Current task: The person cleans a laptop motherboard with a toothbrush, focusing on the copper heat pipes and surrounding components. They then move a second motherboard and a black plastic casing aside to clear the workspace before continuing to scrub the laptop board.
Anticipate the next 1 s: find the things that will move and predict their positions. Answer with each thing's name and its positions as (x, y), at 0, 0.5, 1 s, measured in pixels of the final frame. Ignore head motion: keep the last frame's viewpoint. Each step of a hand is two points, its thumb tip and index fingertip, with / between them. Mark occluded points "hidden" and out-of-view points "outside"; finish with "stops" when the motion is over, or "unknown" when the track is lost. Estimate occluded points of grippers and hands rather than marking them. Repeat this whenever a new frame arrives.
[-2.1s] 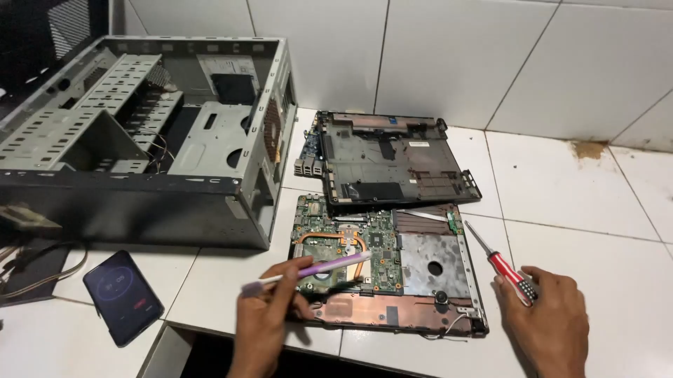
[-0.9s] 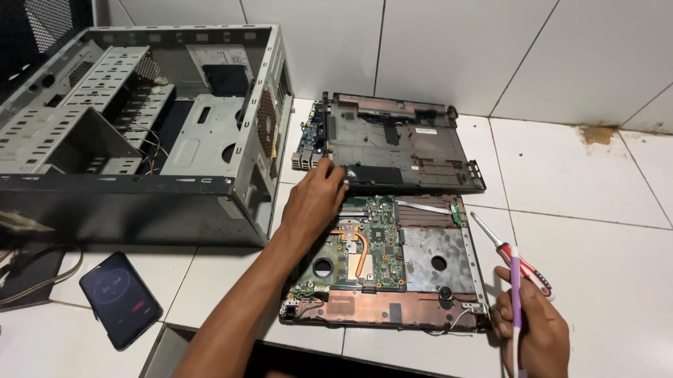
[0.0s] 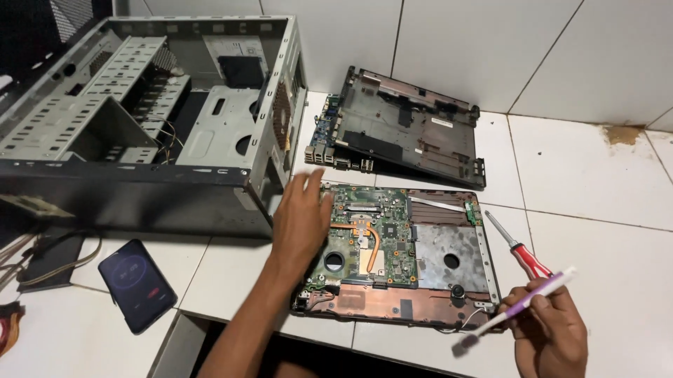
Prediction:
purple and white toothbrush: (515, 311) (521, 315) (479, 333)
open laptop chassis with green motherboard: (397, 257) (414, 258) (426, 267)
left hand: (332, 195)/(322, 170) (339, 244)/(325, 213) (345, 257)/(344, 233)
right hand: (540, 301)/(531, 286) (547, 344)/(537, 331) (486, 370)/(482, 333)

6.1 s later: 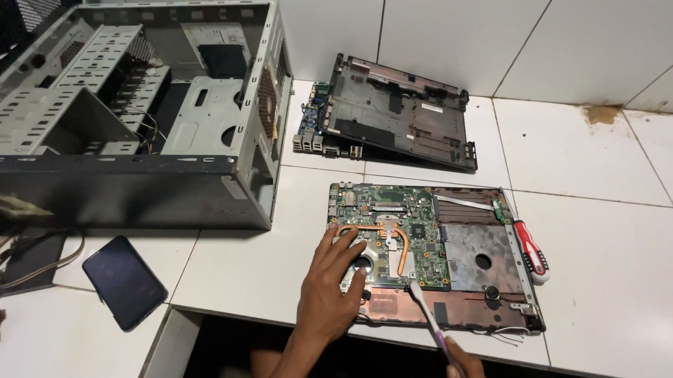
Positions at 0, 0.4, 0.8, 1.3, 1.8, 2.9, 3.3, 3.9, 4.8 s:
purple and white toothbrush: hidden hidden (471, 317) (467, 309) (462, 303) (454, 306) (461, 305) (452, 295) (371, 276)
left hand: (362, 269)/(366, 241) (360, 269)/(367, 244) (348, 265)/(354, 241) (347, 265)/(356, 244) (346, 264)/(358, 246) (345, 263)/(359, 251) (346, 264)/(359, 251) (347, 264)/(359, 250) (329, 261)/(324, 239)

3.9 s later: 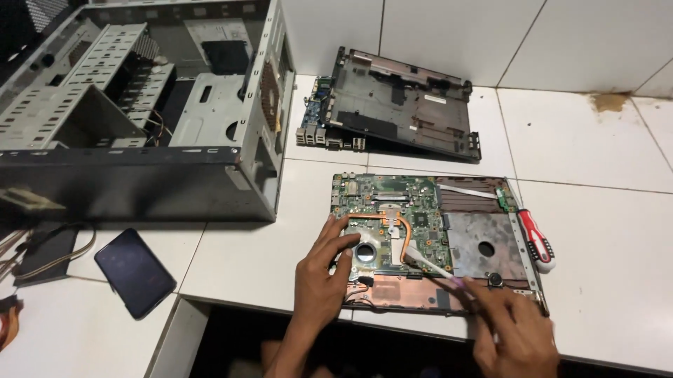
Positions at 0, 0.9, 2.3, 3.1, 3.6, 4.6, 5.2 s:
purple and white toothbrush: (452, 280) (372, 263) (442, 280) (464, 296) (433, 247) (438, 225) (424, 215)
left hand: (348, 252)/(359, 237) (330, 250)/(325, 228) (342, 252)/(348, 234) stops
right hand: (476, 309)/(464, 282) (381, 288)/(379, 265) (462, 301)/(449, 280) (478, 324)/(462, 296) (440, 269)/(437, 248) (432, 256)/(442, 226) (423, 239)/(428, 213)

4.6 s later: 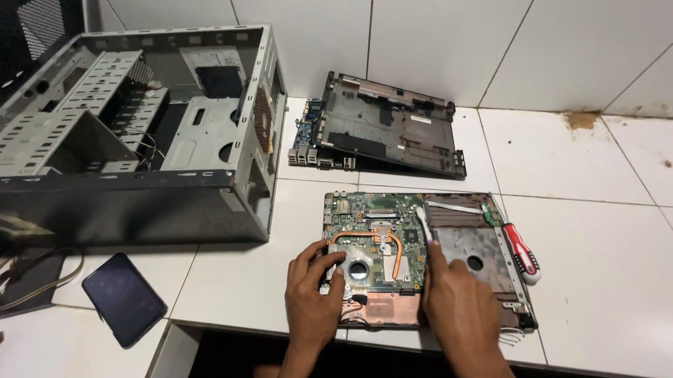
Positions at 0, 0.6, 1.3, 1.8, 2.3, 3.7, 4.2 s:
purple and white toothbrush: (430, 239) (416, 230) (412, 234) (388, 248) (369, 230) (351, 249) (432, 264)
right hand: (426, 270)/(434, 240) (416, 253)/(420, 228) (414, 268)/(414, 240) (390, 273)/(386, 247) (372, 252)/(369, 233) (362, 276)/(356, 249) (434, 301)/(432, 268)

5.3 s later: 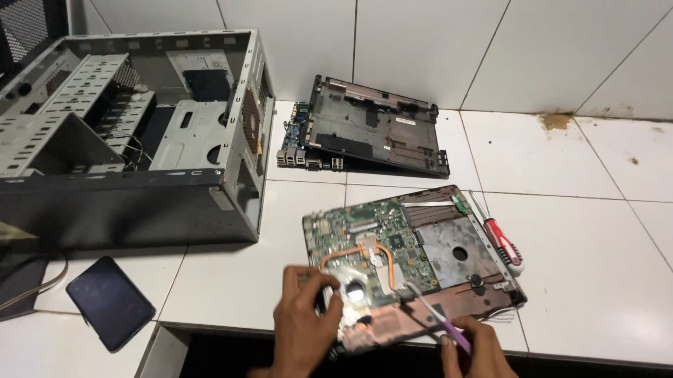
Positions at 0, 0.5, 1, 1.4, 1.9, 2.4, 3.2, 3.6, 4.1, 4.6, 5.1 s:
purple and white toothbrush: (444, 322) (460, 274) (469, 226) (473, 282) (491, 355) (448, 353) (513, 325) (485, 276) (454, 267) (459, 261) (455, 256)
open laptop chassis with green motherboard: (412, 269) (393, 282) (396, 257) (396, 258) (396, 254) (396, 255) (390, 254) stops
black plastic laptop casing: (375, 125) (375, 125) (375, 125) (375, 125) (375, 125) (375, 125) (375, 125) (386, 126) (412, 119) (500, 13) (496, 15)
left hand: (334, 295)/(336, 287) (401, 360)/(374, 375) (415, 341)/(421, 316) (338, 296)/(331, 271) (335, 284)/(335, 262) (336, 286)/(336, 264) (308, 220)/(303, 205) (322, 131)/(306, 137) (346, 128)/(336, 122) outside outside
right hand: (448, 340)/(452, 321) (456, 295)/(464, 272) (472, 243)/(472, 227) (480, 301)/(477, 275) (519, 377)/(499, 355) (482, 372)/(457, 348) (529, 334)/(517, 319) (495, 290)/(490, 277) (472, 285)/(458, 261) (474, 274)/(461, 252) (471, 268)/(459, 251)

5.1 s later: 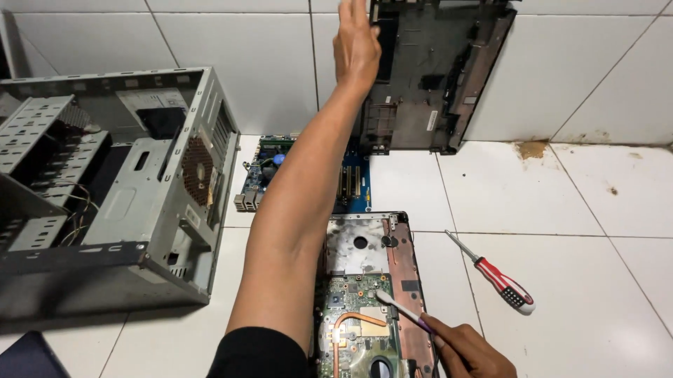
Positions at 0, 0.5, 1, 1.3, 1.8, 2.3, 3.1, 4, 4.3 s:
purple and white toothbrush: (420, 321) (421, 320) (419, 322) (420, 321) (422, 320) (431, 316) (442, 152) hidden hidden
black plastic laptop casing: (433, 73) (411, 94) (411, 94) (411, 94) (411, 94) (411, 94) (423, 137) (493, 107) (451, 96)
blue desktop motherboard: (305, 176) (305, 176) (284, 183) (281, 180) (285, 158) (308, 112) (307, 103) (297, 176) (299, 178)
left hand: (372, 25)/outside (378, 76)/(359, 51) (296, 211)/(300, 193) (293, 206)/(298, 189) (292, 160)/(296, 154) (309, 69)/(300, 73) (321, 34)/(306, 40) (307, 127)/(286, 108) (268, 159)/(224, 150)
right hand: (437, 336)/(424, 316) (439, 337)/(426, 316) (434, 334)/(422, 313) (434, 332)/(422, 313) (435, 332)/(424, 312) (442, 328)/(437, 313) (460, 188)/(454, 157) (515, 150)/(525, 152) (468, 127)/(495, 139)

